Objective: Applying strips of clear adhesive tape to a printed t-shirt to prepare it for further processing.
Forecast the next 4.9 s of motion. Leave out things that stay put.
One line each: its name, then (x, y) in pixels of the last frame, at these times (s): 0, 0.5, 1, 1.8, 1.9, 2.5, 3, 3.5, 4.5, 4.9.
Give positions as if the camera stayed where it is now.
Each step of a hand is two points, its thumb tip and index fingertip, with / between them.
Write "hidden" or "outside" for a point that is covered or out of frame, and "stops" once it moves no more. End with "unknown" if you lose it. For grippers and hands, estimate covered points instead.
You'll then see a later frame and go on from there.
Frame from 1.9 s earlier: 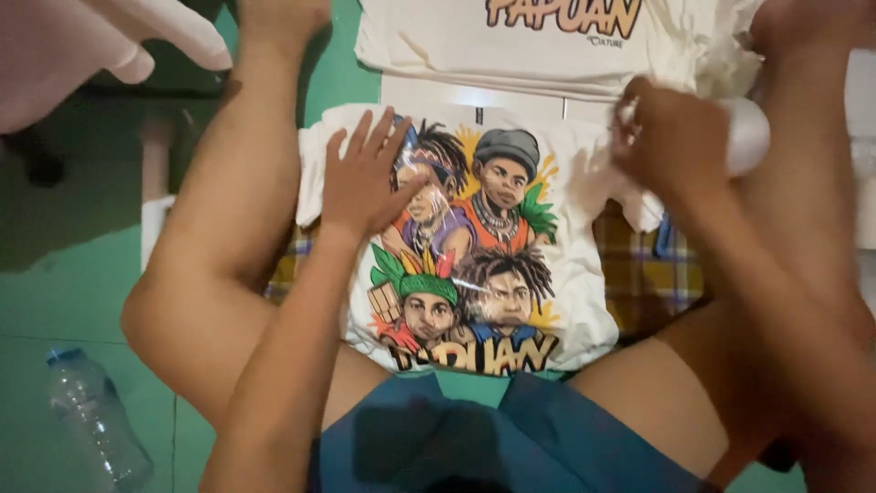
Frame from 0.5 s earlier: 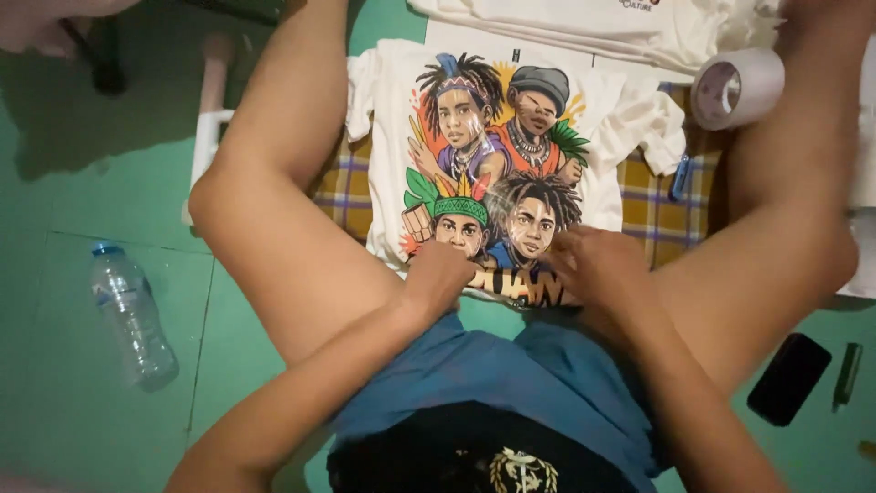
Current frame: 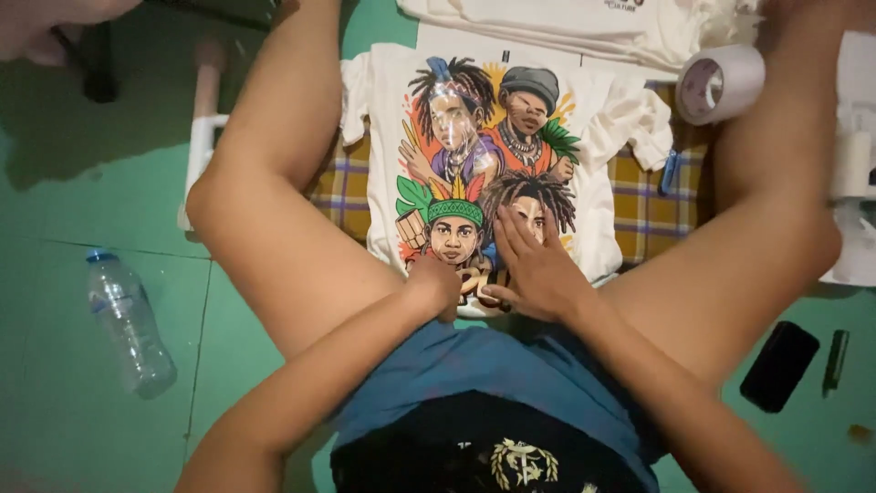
left hand: (446, 300)/(444, 299) (492, 163)/(467, 114) (451, 106)/(448, 79) (484, 132)/(476, 83) (519, 153)/(495, 89) (516, 148)/(481, 97) (483, 274)/(471, 261) (480, 264)/(469, 258) (504, 260)/(495, 251) (504, 255)/(496, 251)
right hand: (475, 294)/(495, 226) (480, 297)/(495, 232) (483, 301)/(492, 229) (487, 305)/(495, 237) (487, 302)/(496, 238) (514, 270)/(503, 241) (507, 270)/(512, 259) (502, 258)/(505, 254) (531, 244)/(527, 230) (528, 255)/(526, 233)

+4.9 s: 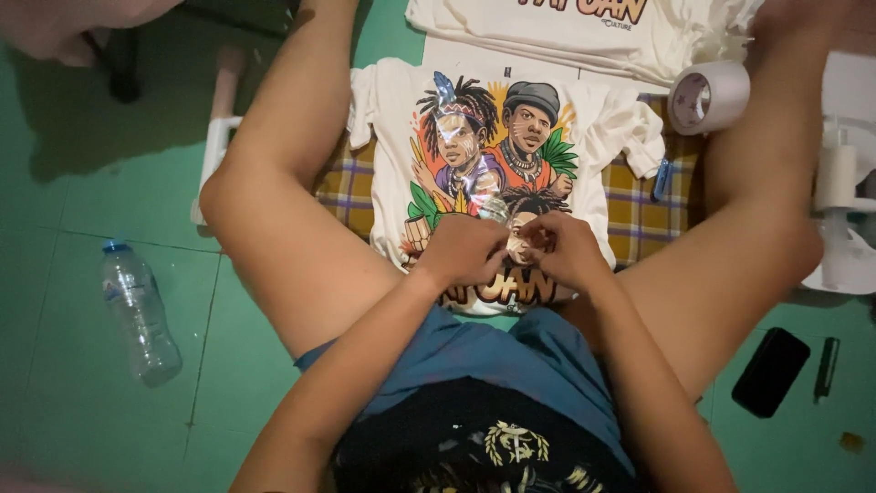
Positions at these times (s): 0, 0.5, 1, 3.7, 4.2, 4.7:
strip of clear tape: (476, 178) (475, 176) (473, 172) hidden hidden (735, 63)
left hand: (502, 254)/(494, 251) (498, 249)/(491, 249) (496, 251)/(433, 168) (486, 228)/(434, 164) (395, 163)/(366, 157) (429, 109)/(409, 72)
right hand: (525, 256)/(524, 235) (504, 254)/(504, 248) (503, 246)/(505, 241) unknown

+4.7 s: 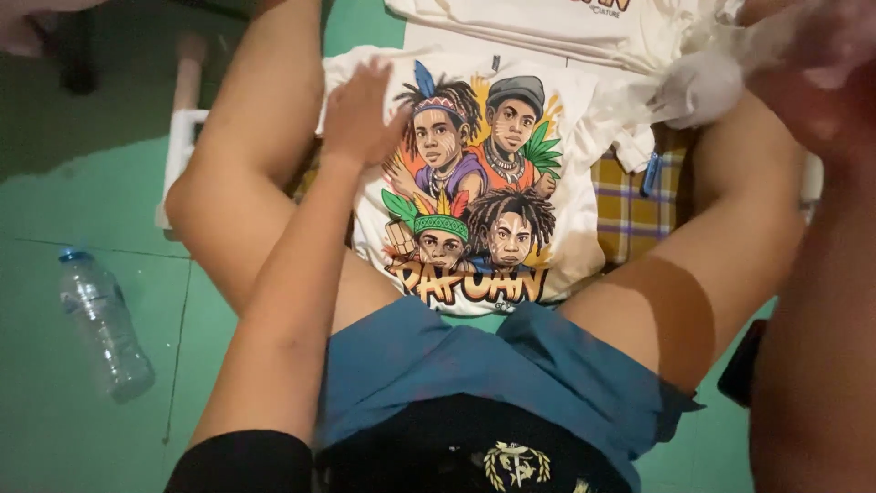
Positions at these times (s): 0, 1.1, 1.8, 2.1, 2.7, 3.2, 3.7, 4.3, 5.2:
strip of clear tape: (732, 58) (686, 112) (590, 155) (561, 158) (499, 189) (509, 147) (498, 141) (490, 136) (474, 155)
left hand: (410, 103)/(389, 62) (622, 201)/(612, 112) (480, 216)/(487, 176) (460, 213)/(465, 169) (422, 190)/(389, 192) (407, 175)/(393, 206) (463, 203)/(452, 211) (471, 221)/(453, 212) (458, 204)/(470, 168)
right hand: outside (810, 60)/(815, 71) (687, 113)/(681, 107) (670, 124)/(666, 122) (627, 171)/(612, 175) (598, 100)/(590, 107) (520, 87)/(536, 80) (507, 85)/(512, 81) (464, 132)/(496, 88)

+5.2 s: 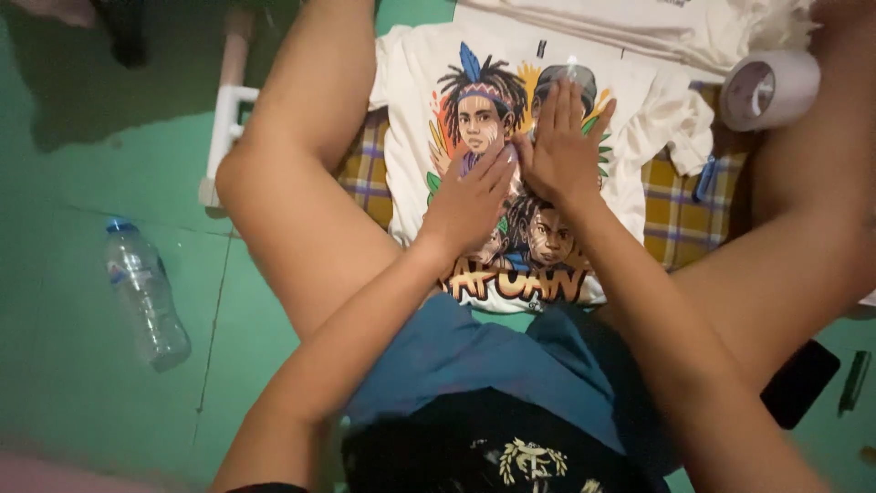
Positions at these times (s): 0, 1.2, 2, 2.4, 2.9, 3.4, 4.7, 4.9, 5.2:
left hand: (504, 202)/(519, 165) (504, 226)/(507, 183) (497, 237)/(501, 191) (500, 237)/(502, 185) (512, 227)/(515, 165) (493, 242)/(493, 162) (417, 234)/(408, 227) (390, 224)/(393, 228) (431, 229)/(431, 212)
right hand: (516, 128)/(552, 83) (524, 121)/(562, 76) (516, 132)/(550, 90) (527, 121)/(558, 75) (527, 120)/(558, 78) (537, 118)/(564, 76) (491, 198)/(523, 143) stops

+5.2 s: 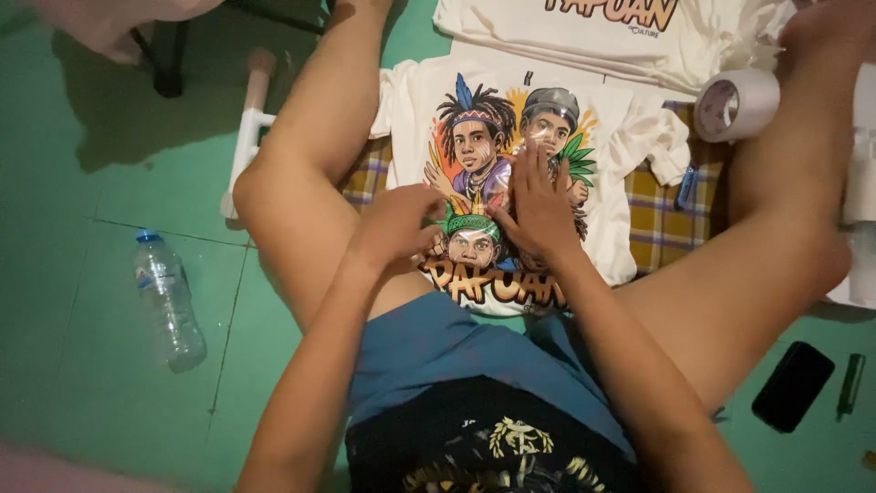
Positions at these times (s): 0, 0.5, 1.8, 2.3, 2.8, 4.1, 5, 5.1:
left hand: (429, 235)/(429, 220) (457, 243)/(458, 224) (491, 232)/(489, 183) (402, 141)/(413, 190) (455, 158)/(462, 151) (483, 230)/(485, 220) (495, 223)/(508, 181) (494, 226)/(505, 185)
right hand: (481, 207)/(511, 155) (463, 245)/(492, 180) (497, 180)/(522, 141) (593, 161)/(568, 175) (515, 199)/(507, 206) (508, 217)/(506, 207) (676, 187)/(690, 184) (671, 193)/(684, 196)

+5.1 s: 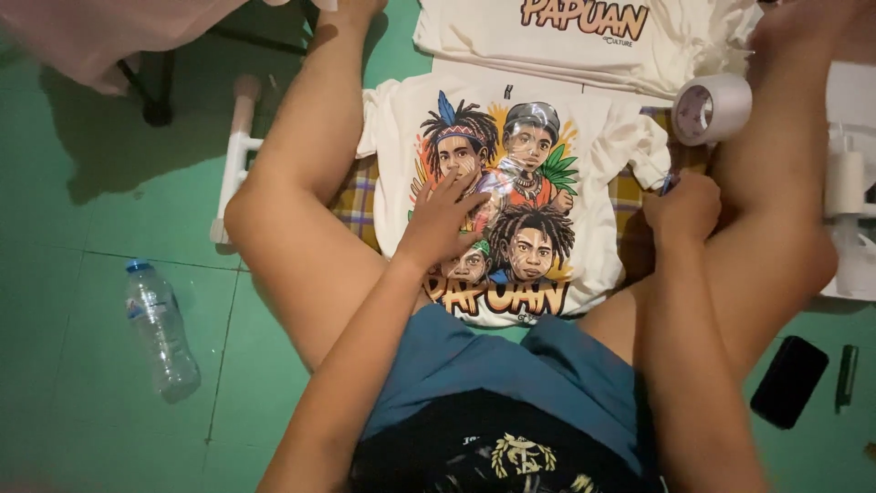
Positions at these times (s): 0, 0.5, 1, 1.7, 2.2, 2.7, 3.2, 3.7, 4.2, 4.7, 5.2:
small blue lighter: (669, 183) (640, 184) (564, 159) (530, 126) (517, 155) (526, 144) (524, 137) (527, 144) (531, 126) (530, 113) (537, 109)
right hand: (654, 194)/(667, 195) (631, 190)/(665, 149) (568, 182)/(562, 145) (545, 135)/(549, 122) (530, 158)/(529, 151) (534, 149)/(539, 151) (536, 144)/(542, 151) (539, 149)/(549, 151) (539, 137)/(545, 140) (541, 122)/(548, 131) (546, 122)/(552, 138)

